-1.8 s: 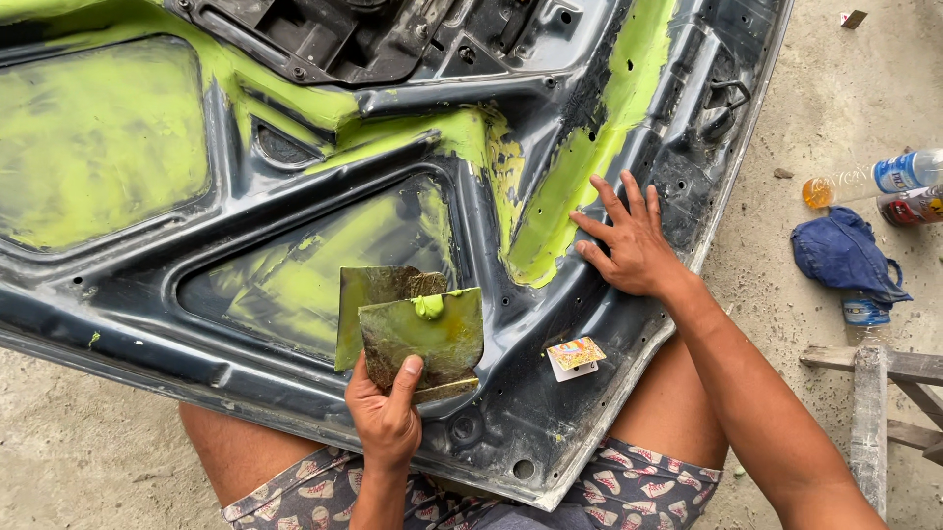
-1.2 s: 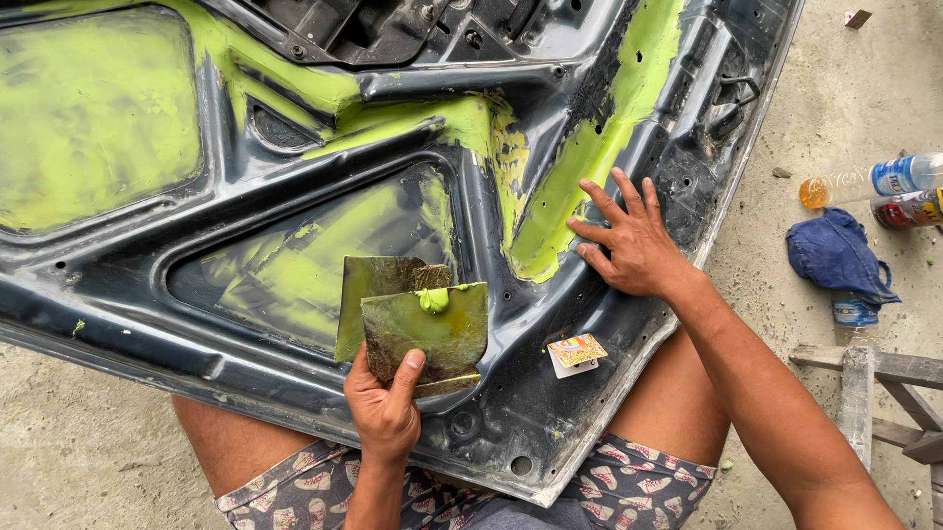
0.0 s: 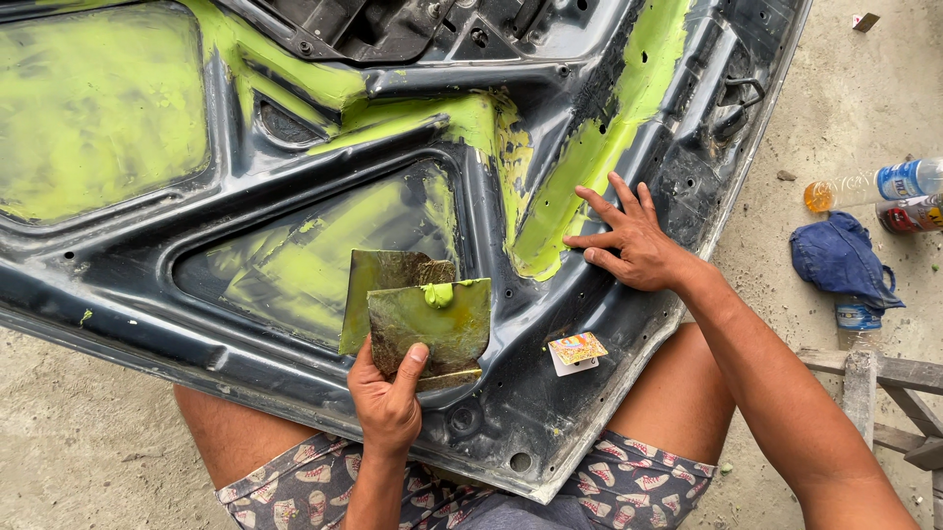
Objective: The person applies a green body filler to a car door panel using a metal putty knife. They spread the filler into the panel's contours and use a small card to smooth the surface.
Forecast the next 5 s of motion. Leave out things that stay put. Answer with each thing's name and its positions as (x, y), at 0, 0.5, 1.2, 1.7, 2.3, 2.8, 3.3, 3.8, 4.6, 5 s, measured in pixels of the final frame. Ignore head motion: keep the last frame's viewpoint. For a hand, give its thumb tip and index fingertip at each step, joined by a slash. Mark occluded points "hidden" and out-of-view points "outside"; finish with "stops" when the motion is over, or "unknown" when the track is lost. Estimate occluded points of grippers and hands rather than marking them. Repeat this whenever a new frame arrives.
pair of metal putty knives with green filler: (421, 319) (423, 321) (559, 339) (561, 331) (543, 317) (395, 327) (403, 325) (407, 323) stops
left hand: (420, 346)/(408, 320) (422, 344)/(413, 321) (538, 365)/(531, 309) (539, 361)/(527, 312) (543, 361)/(517, 313) (396, 354)/(374, 327) (405, 353)/(392, 327) stops
right hand: (590, 253)/(564, 245) (624, 242)/(605, 238) (685, 384)/(665, 329) (703, 385)/(702, 333) (663, 362)/(657, 318) (594, 263)/(584, 227) (571, 268)/(561, 236) (574, 269)/(560, 242) (585, 266)/(571, 247) (580, 264)/(562, 240)

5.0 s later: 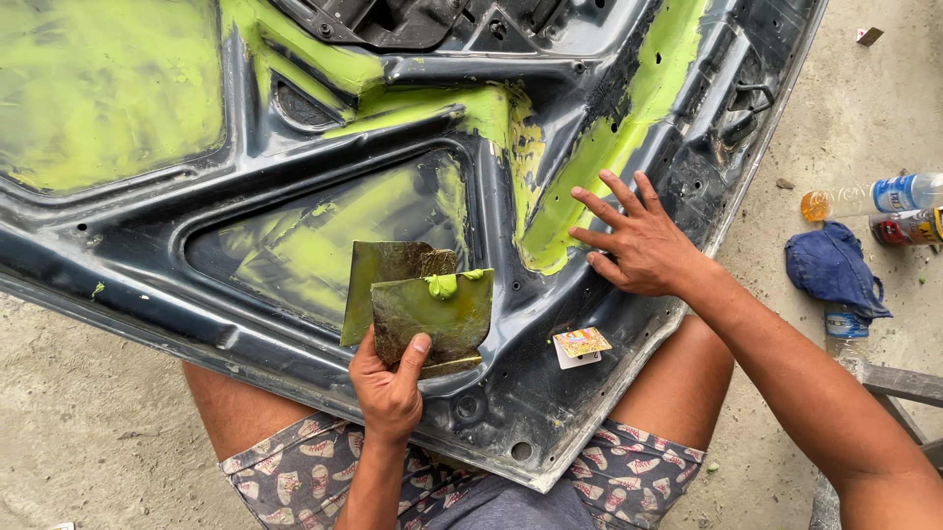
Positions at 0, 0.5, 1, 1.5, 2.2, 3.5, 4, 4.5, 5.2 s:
pair of metal putty knives with green filler: (423, 311) (421, 310) (422, 311) (422, 309) (423, 310) (426, 310) (426, 311) (426, 311) (484, 337)
left hand: (423, 337)/(408, 311) (420, 336)/(409, 310) (420, 337)/(409, 312) (421, 336)/(409, 310) (424, 336)/(411, 310) (425, 338)/(415, 315) (425, 338)/(416, 320) (426, 338)/(419, 319) (465, 355)/(466, 312)
right hand: (589, 259)/(571, 235) (604, 257)/(593, 245) (621, 247)/(600, 231) (617, 226)/(595, 217) (607, 249)/(584, 224) (575, 288)/(552, 270) (564, 298)/(537, 270) (546, 295)/(521, 269) (564, 365)/(534, 301)

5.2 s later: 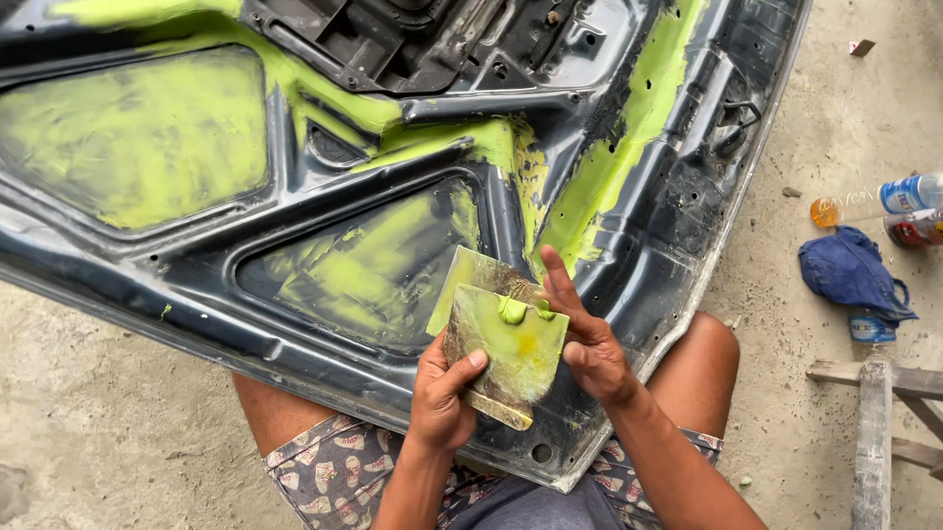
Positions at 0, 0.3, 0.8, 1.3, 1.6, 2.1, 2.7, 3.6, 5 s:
pair of metal putty knives with green filler: (500, 340) (502, 335) (500, 320) (444, 315) (395, 320) (403, 316) (428, 319) (392, 319) (396, 322)
left hand: (483, 356)/(482, 319) (489, 349)/(483, 309) (489, 337)/(474, 303) (441, 340)/(412, 301) (404, 338)/(369, 312) (416, 331)/(394, 314) (432, 336)/(420, 322) (403, 342)/(372, 317) (409, 343)/(386, 326)
right hand: (569, 354)/(540, 300) (576, 345)/(556, 300) (590, 361)/(550, 328) (578, 380)/(552, 333) (584, 290)/(579, 259) (563, 288)/(568, 271) (494, 332)/(488, 276) (538, 297)/(539, 256) (545, 304)/(540, 281)

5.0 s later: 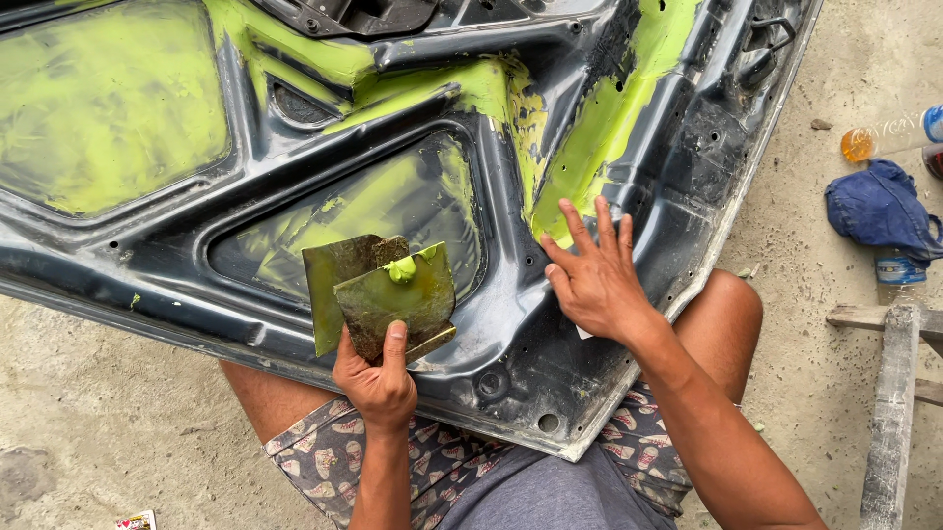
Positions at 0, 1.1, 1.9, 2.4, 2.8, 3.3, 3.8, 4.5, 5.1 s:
pair of metal putty knives with green filler: (386, 300) (388, 301) (387, 303) (388, 302) (387, 301) (446, 315) (548, 323) (304, 260) (293, 260)
small folded orange patterned card: (585, 327) (585, 327) (585, 327) (585, 327) (585, 327) (585, 327) (607, 317) (628, 308) (643, 302)
left hand: (401, 321)/(375, 305) (403, 320)/(376, 303) (406, 320)/(375, 302) (405, 320)/(375, 302) (406, 321)/(375, 303) (440, 336)/(424, 298) (530, 341)/(522, 293) (318, 286)/(278, 258) (311, 285)/(274, 263)
right hand: (548, 270)/(542, 244) (536, 255)/(536, 219) (553, 261)/(545, 227) (539, 269)/(531, 235) (547, 281)/(534, 253) (614, 289)/(589, 234) (657, 337)/(627, 304) (613, 317)/(639, 262) (591, 348)/(609, 295)

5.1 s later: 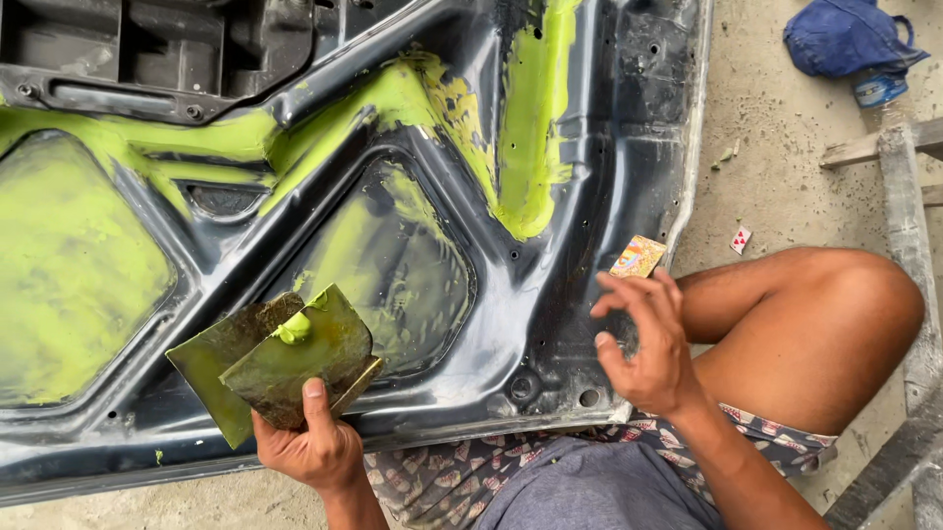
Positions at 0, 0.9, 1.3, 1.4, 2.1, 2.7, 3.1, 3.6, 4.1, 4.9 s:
pair of metal putty knives with green filler: (284, 364) (289, 355) (290, 355) (289, 355) (289, 353) (293, 354) (295, 353) (467, 350) (504, 346) (469, 329)
left hand: (312, 381)/(268, 375) (316, 373)/(265, 369) (318, 374)/(258, 367) (317, 373)/(257, 369) (319, 373)/(261, 364) (319, 373)/(265, 368) (321, 371)/(280, 367) (456, 378)/(441, 336) (489, 369)/(475, 317) (462, 359)/(435, 313)
right hand: (602, 337)/(601, 280) (487, 246)/(499, 201) (487, 247)/(497, 203) (490, 248)/(497, 205) (503, 252)/(513, 213) (515, 255)/(524, 217) (531, 257)/(542, 210) (599, 329)/(554, 269) (600, 361)/(558, 317) (612, 354)/(562, 307)

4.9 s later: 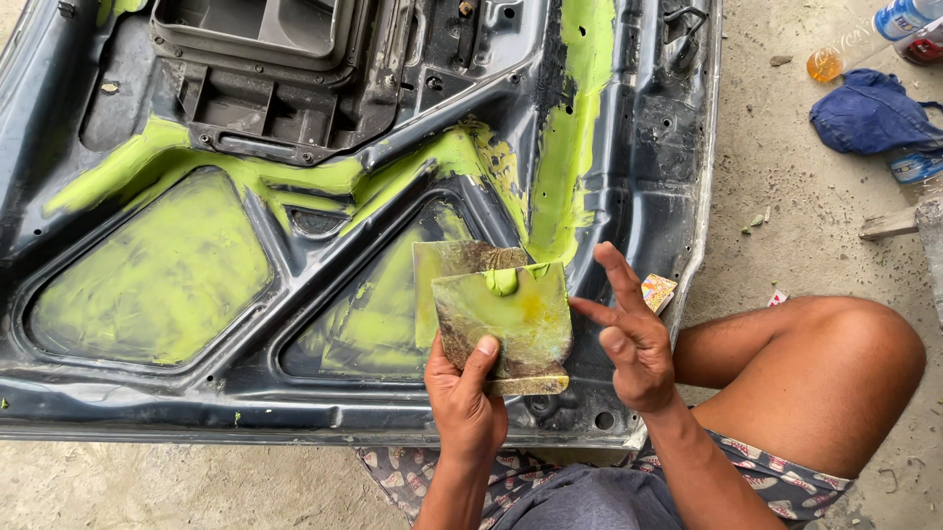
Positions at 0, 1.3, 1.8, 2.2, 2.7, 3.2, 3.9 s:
pair of metal putty knives with green filler: (497, 319) (366, 333) (361, 335) (362, 334) (364, 334) stops
left hand: (489, 341)/(471, 306) (386, 348)/(336, 339) (381, 349)/(332, 340) (381, 349)/(338, 340) (383, 349)/(348, 339) (386, 347)/(344, 336) (388, 349)/(357, 337)
right hand: (607, 333)/(572, 303) (531, 274)/(535, 243) (548, 278)/(553, 254) (563, 278)/(564, 249) (555, 289)/(553, 259) (546, 297)/(554, 260) (505, 279)/(523, 240)

